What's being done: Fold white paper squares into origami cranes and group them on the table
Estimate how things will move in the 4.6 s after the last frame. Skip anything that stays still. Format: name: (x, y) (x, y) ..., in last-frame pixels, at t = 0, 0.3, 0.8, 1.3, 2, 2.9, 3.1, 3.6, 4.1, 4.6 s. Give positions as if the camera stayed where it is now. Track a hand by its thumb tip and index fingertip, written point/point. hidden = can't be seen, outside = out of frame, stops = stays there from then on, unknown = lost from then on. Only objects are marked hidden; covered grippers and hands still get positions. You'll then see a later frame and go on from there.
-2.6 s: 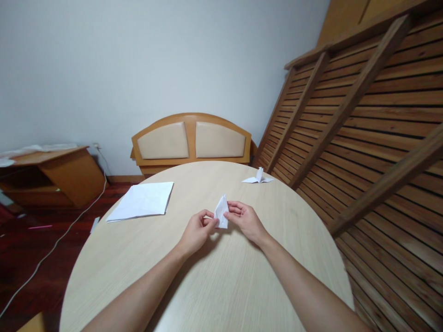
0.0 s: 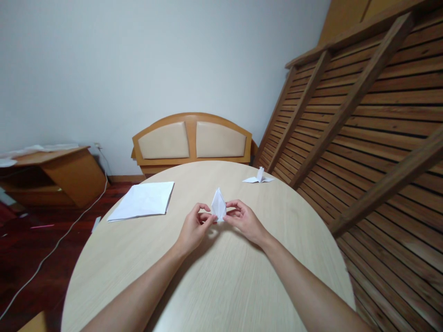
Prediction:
white origami crane: (219, 206) (220, 205) (220, 207) (221, 213) (222, 215) (221, 211) (223, 214) (221, 210) (219, 205) (221, 213)
left hand: (218, 216)/(209, 212) (219, 216)/(212, 212) (218, 217)/(218, 216) (218, 218)/(218, 218) (220, 216)/(213, 214) (217, 216)/(213, 212) (216, 218)/(216, 215) (214, 217)/(218, 211) (215, 216)/(220, 210) (213, 218)/(220, 213)
right hand: (223, 217)/(226, 207) (223, 217)/(226, 206) (225, 218)/(220, 216) (225, 217)/(221, 218) (222, 218)/(229, 210) (222, 218)/(226, 208) (222, 219)/(221, 213) (224, 216)/(221, 206) (223, 215)/(220, 211) (223, 215)/(220, 213)

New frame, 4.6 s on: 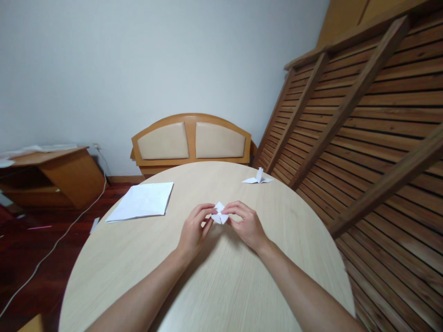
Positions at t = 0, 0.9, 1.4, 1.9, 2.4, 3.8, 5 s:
white origami crane: (220, 214) (222, 216) (221, 218) (221, 218) (220, 220) (221, 220) (223, 223)
right hand: (223, 215)/(220, 213) (224, 216)/(222, 215) (224, 214)/(222, 213) (235, 204)/(234, 195) (233, 206)/(231, 199) (236, 204)/(237, 199) (221, 216)/(223, 212)

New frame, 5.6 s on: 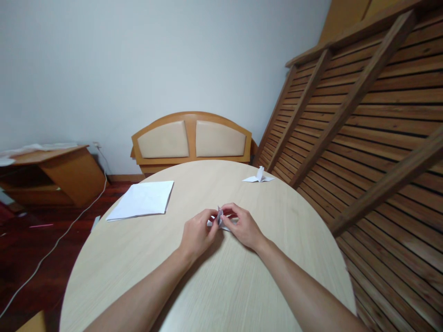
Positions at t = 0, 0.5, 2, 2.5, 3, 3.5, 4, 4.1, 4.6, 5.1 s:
white origami crane: (220, 220) (219, 219) (222, 222) (227, 229) (223, 229) (218, 230) (219, 231) stops
right hand: (221, 216)/(219, 213) (222, 215)/(218, 215) (223, 215)/(216, 212) (222, 214)/(219, 214) (226, 210)/(224, 205) (224, 215)/(220, 214) (224, 216)/(221, 217) (223, 216)/(220, 216) (222, 212)/(223, 218) (224, 211)/(224, 215)

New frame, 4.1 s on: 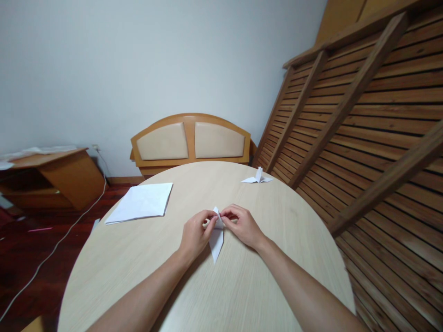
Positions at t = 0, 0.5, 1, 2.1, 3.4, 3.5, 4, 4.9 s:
white origami crane: (217, 232) (221, 234) (220, 234) (221, 234) (220, 234) (220, 234) (222, 229) (220, 220)

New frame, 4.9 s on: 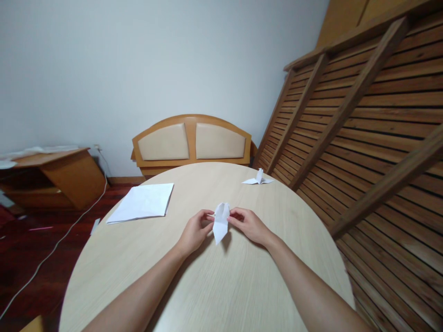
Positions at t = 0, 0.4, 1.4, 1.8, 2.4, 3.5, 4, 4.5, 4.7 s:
white origami crane: (221, 221) (218, 210) (219, 210) (218, 210) (221, 222) (263, 185) (259, 183) stops
left hand: (216, 223)/(215, 214) (215, 216)/(210, 209) (220, 221)/(210, 213) (219, 222)/(208, 214) (219, 226)/(213, 220) (211, 225)/(213, 218) (211, 224)/(213, 218) (206, 220)/(206, 213) (182, 208)/(180, 200)
right hand: (227, 218)/(225, 220) (222, 222)/(223, 206) (219, 223)/(222, 204) (219, 223)/(222, 205) (228, 212)/(225, 212) (269, 179)/(271, 179) (265, 178)/(267, 177) (253, 186)/(261, 183) (237, 197)/(243, 192)

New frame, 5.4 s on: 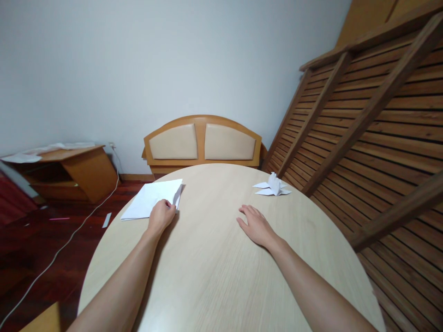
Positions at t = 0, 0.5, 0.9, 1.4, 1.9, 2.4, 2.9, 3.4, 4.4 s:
white paper square: (155, 198) (189, 207) (221, 227) (230, 235) (231, 237) (229, 228) (230, 226) (221, 223) (225, 206)
left hand: (172, 205)/(171, 207) (209, 217)/(212, 219) (230, 235)/(230, 232) (225, 235)/(222, 226) (222, 229)/(217, 214) (219, 224)/(221, 212) (219, 229)/(218, 215) (211, 226)/(213, 215) (205, 210)/(205, 214)
right hand: (239, 218)/(238, 211) (237, 213)/(236, 210) (241, 215)/(239, 206) (227, 222)/(226, 210) (234, 221)/(239, 208) (220, 234)/(219, 216) (238, 222)/(242, 208) (229, 259)/(221, 225) (248, 207)/(248, 202)

